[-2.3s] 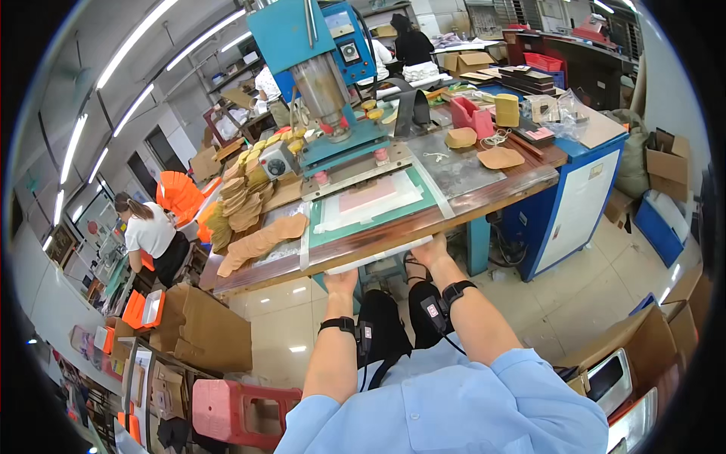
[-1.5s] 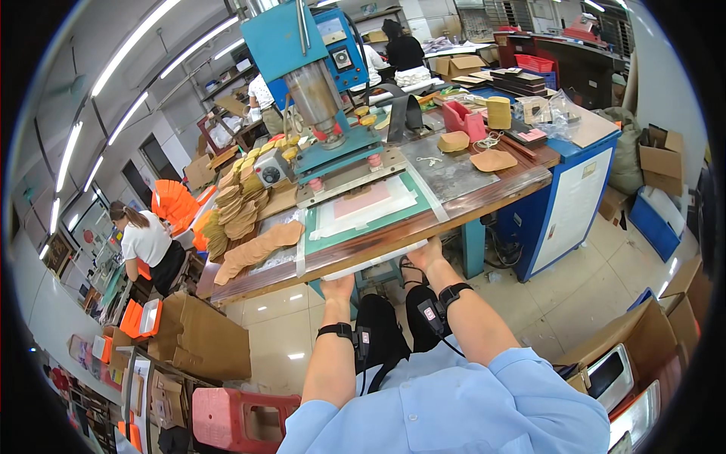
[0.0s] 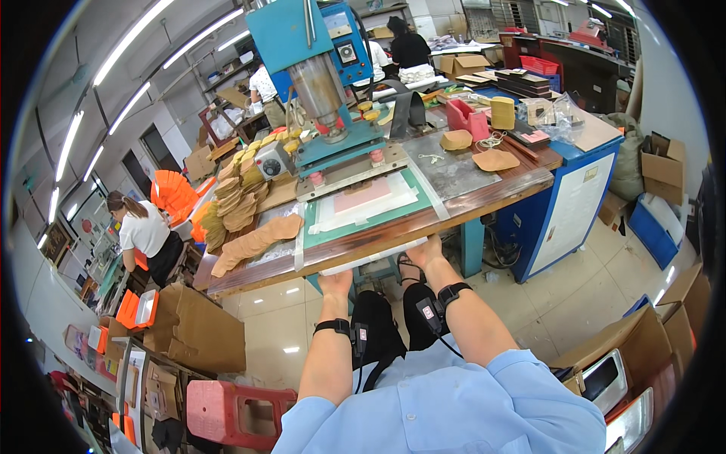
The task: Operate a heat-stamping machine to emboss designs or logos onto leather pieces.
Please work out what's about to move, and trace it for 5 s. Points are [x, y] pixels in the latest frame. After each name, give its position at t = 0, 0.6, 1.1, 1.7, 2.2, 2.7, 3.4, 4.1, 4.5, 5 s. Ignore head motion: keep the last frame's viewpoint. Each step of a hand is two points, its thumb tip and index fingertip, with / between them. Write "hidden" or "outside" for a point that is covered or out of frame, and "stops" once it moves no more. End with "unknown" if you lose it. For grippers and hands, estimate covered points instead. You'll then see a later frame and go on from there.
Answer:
tan leather piece: [358, 187] [358, 187] [358, 187] [359, 188] [308, 220] [277, 229] stops
tan leather piece: [496, 160] [496, 160] [496, 160] [496, 160] [496, 160] [492, 159] [367, 198] [357, 187] stops
left hand: [320, 260]/[327, 245] [316, 261]/[324, 246] [350, 277]/[367, 286] [336, 225]/[346, 225] [296, 218]/[296, 216] [319, 228]/[317, 217] [377, 232]/[371, 212] [362, 210]/[351, 197] stops
right hand: [427, 224]/[412, 216] [425, 224]/[412, 216] [418, 253]/[414, 261] [359, 204]/[362, 190] [392, 214]/[389, 201] [491, 166]/[491, 163] [379, 203]/[380, 200] [371, 207]/[366, 199] [378, 203]/[373, 196] [379, 201]/[370, 196]

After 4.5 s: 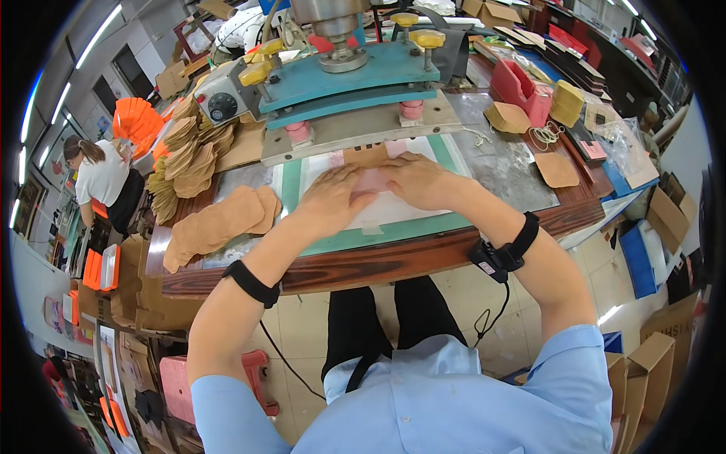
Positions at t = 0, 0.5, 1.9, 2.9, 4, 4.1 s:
left hand: [371, 197]/[357, 168] [368, 196]/[355, 168] [360, 186]/[353, 168] [372, 303]/[371, 289] [302, 246]/[314, 231] [303, 245]/[313, 230]
right hand: [393, 186]/[384, 171] [394, 182]/[381, 170] [404, 171]/[386, 163] [446, 242]/[418, 229] [459, 221]/[441, 213] [458, 218]/[443, 213]

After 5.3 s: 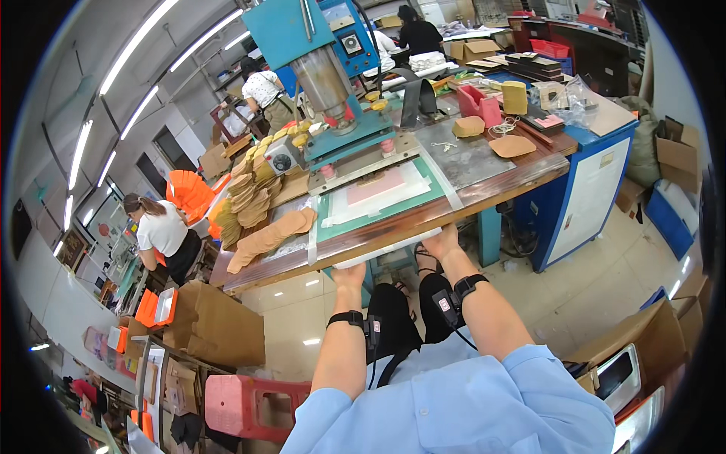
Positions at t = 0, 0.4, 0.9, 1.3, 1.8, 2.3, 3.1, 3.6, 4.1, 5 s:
tan leather piece: [370, 178] [370, 178] [370, 178] [370, 178] [370, 178] [370, 178] [370, 178] [370, 178] [371, 181] [299, 220]
left hand: [331, 253]/[338, 238] [331, 254]/[339, 239] [332, 254]/[340, 238] [335, 254]/[340, 238] [335, 253]/[341, 237] [335, 254]/[341, 238] [332, 256]/[339, 241] [378, 284]/[388, 294] [352, 215]/[360, 214] [303, 222]/[298, 212]
right hand: [445, 211]/[430, 205] [442, 213]/[428, 205] [444, 213]/[430, 206] [444, 213]/[431, 205] [445, 212]/[432, 204] [444, 212]/[430, 205] [443, 215]/[430, 206] [408, 225]/[405, 232] [372, 199]/[373, 184] [504, 156]/[502, 149]

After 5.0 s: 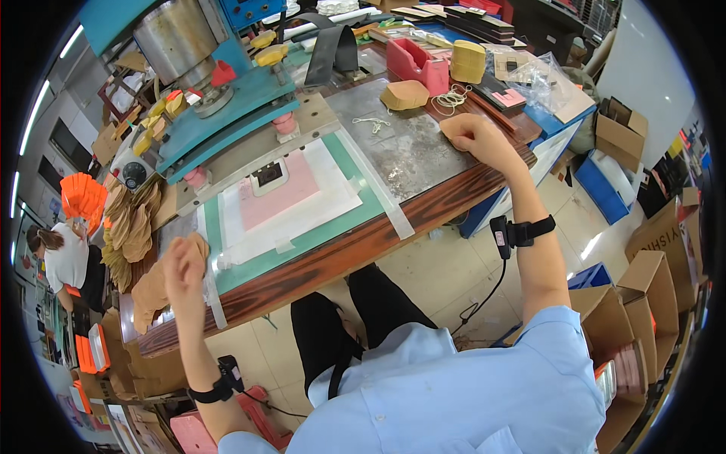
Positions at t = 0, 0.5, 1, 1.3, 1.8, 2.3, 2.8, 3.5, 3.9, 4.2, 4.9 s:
tan leather piece: [459, 131] [322, 185] [277, 201] [264, 184] [271, 176] stops
left hand: [193, 261]/[184, 246] [318, 309]/[314, 284] [312, 252]/[289, 217] [291, 224]/[272, 195] [293, 212]/[274, 185] [287, 214]/[271, 188] [285, 212]/[269, 187] [283, 211]/[269, 190] [273, 210]/[261, 195] stops
right hand: [456, 141]/[453, 131] [319, 180]/[328, 182] [319, 232]/[306, 214] [294, 211]/[286, 190] [299, 204]/[289, 181] [295, 208]/[286, 181] [295, 205]/[288, 182] [298, 200]/[288, 180] [297, 195]/[292, 179] [300, 191]/[295, 180] [308, 185]/[296, 180]

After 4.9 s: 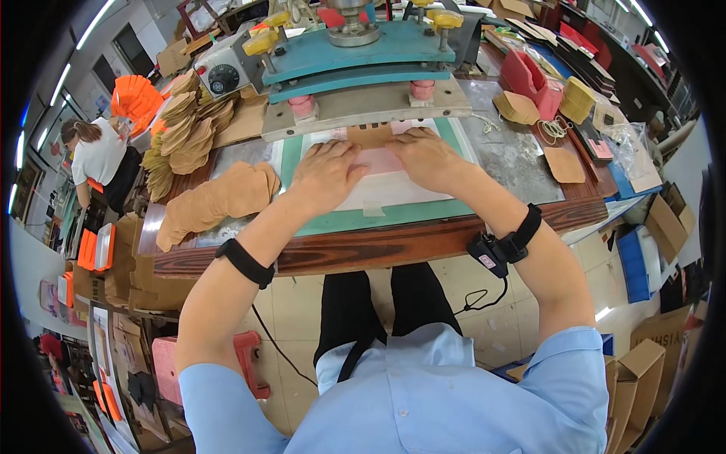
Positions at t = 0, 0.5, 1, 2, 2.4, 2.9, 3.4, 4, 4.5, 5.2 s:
left hand: [363, 170]/[355, 147] [362, 168]/[355, 148] [362, 168]/[356, 151] [326, 250]/[340, 247] [301, 228]/[314, 211] [295, 224]/[310, 208] stops
right hand: [406, 157]/[394, 147] [406, 158]/[392, 146] [405, 158]/[393, 150] [444, 218]/[427, 213] [463, 208]/[441, 193] [459, 203]/[440, 190] [453, 201]/[436, 186] stops

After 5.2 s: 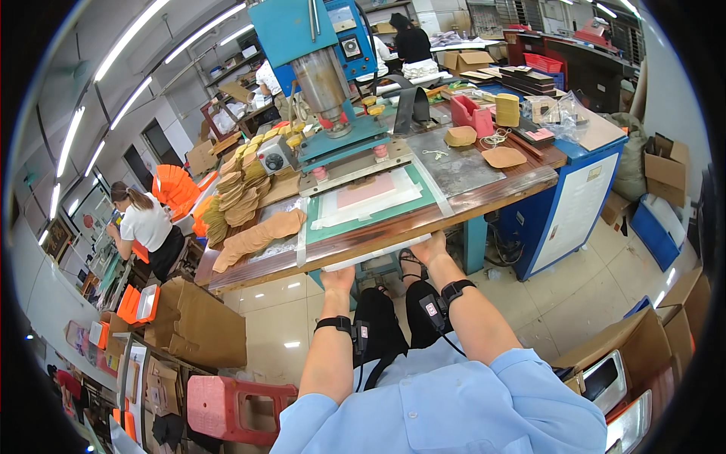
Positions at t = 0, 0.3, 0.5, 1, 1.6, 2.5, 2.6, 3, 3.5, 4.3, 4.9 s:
tan leather piece: [361, 183] [361, 183] [361, 183] [361, 183] [361, 183] [361, 183] [359, 182] [349, 186] [283, 223] [289, 216] [289, 216]
tan leather piece: [504, 157] [504, 157] [504, 157] [504, 157] [504, 157] [504, 157] [504, 157] [504, 157] [504, 157] [372, 190] [361, 183]
left hand: [322, 258]/[329, 242] [321, 258]/[328, 242] [322, 258]/[329, 242] [322, 257]/[329, 241] [321, 258]/[332, 245] [344, 306]/[364, 303] [336, 280]/[352, 274] [325, 212]/[327, 211] [274, 217]/[273, 213] [378, 219]/[374, 200] [369, 211]/[356, 194]
right hand: [433, 219]/[419, 211] [432, 219]/[417, 212] [432, 219]/[417, 212] [432, 220]/[418, 212] [433, 220]/[419, 212] [366, 211]/[364, 199] [361, 208]/[363, 193] [355, 210]/[352, 192] [464, 175]/[466, 168] [371, 186]/[374, 189] [376, 206]/[373, 193]

